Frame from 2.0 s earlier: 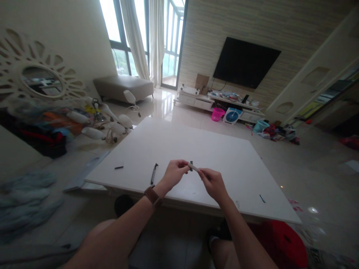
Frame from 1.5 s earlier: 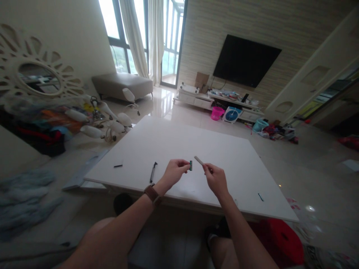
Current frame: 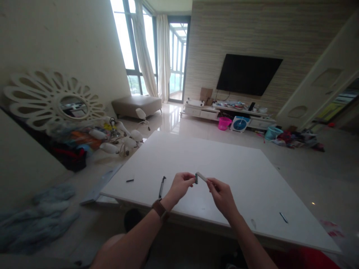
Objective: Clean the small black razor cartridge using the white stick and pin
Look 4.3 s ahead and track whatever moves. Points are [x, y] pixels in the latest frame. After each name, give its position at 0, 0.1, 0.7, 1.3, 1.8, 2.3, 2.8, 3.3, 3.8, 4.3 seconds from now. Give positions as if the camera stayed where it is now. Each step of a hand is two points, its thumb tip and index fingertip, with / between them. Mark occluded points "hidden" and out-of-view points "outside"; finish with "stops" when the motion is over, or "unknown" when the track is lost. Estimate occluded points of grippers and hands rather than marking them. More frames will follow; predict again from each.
white stick brush: [203, 178] [203, 179] [202, 179] [206, 177] [205, 180] [204, 179] [213, 172] [208, 173] [203, 181] [202, 179]

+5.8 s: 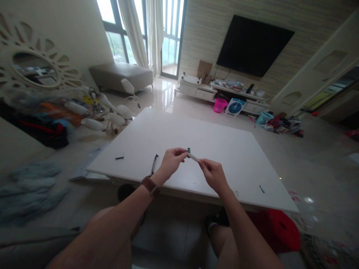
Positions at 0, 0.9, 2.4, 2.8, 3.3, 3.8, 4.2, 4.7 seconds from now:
white stick brush: [194, 158] [204, 152] [201, 155] [197, 157] [194, 156] [205, 152] [200, 156] [201, 153]
right hand: [200, 163]/[197, 165] [206, 157]/[202, 159] [204, 159]/[200, 162] [202, 160]/[199, 164] [200, 160]/[198, 166] [206, 157]/[203, 163] stops

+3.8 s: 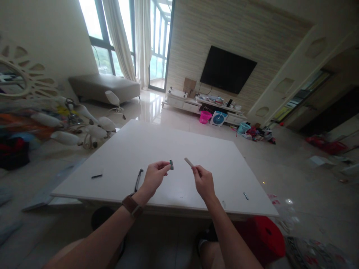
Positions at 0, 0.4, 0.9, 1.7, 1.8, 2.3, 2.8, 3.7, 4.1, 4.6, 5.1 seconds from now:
white stick brush: [190, 164] [185, 168] [186, 164] [177, 171] [183, 166] [185, 167] [184, 165] [182, 166] [184, 164] [177, 173] [188, 164]

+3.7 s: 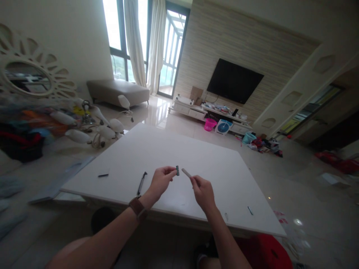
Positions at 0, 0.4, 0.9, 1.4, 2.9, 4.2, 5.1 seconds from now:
small black razor cartridge: [178, 170] [177, 171] [178, 170] [177, 170] [179, 176] [182, 176] [186, 179]
white stick brush: [187, 174] [190, 173] [182, 181] [193, 173] [190, 183] [189, 201] [189, 201]
left hand: [178, 172]/[179, 172] [178, 171]/[179, 172] [179, 171]/[179, 172] [179, 171]/[178, 172] [181, 176]/[180, 176] [183, 177]/[183, 177] [188, 182]/[187, 181]
right hand: [192, 179]/[191, 185] [192, 178]/[190, 184] [190, 180]/[188, 188] [194, 178]/[192, 185] [191, 186]/[189, 189] [187, 172]/[184, 177] [187, 180]/[186, 180]

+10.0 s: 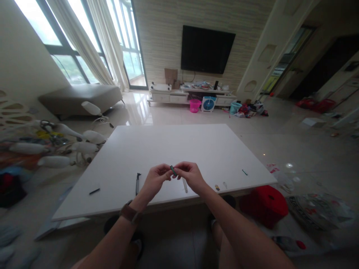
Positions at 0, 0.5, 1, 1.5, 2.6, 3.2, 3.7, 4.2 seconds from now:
small black razor cartridge: [173, 170] [173, 169] [173, 167] [185, 172] [207, 175] [211, 172] [249, 171] [250, 171]
left hand: [175, 171]/[174, 173] [175, 170]/[174, 172] [174, 167]/[174, 169] [188, 175]/[186, 178] [207, 172]/[206, 176] [208, 172]/[207, 178] [205, 182]/[207, 182] [207, 197]/[206, 200]
right hand: [173, 171]/[173, 171] [172, 169]/[173, 169] [178, 161]/[177, 161] [184, 176]/[182, 174] [207, 177]/[206, 178] [215, 174]/[214, 174] [250, 172]/[251, 172] [250, 171]/[250, 172]

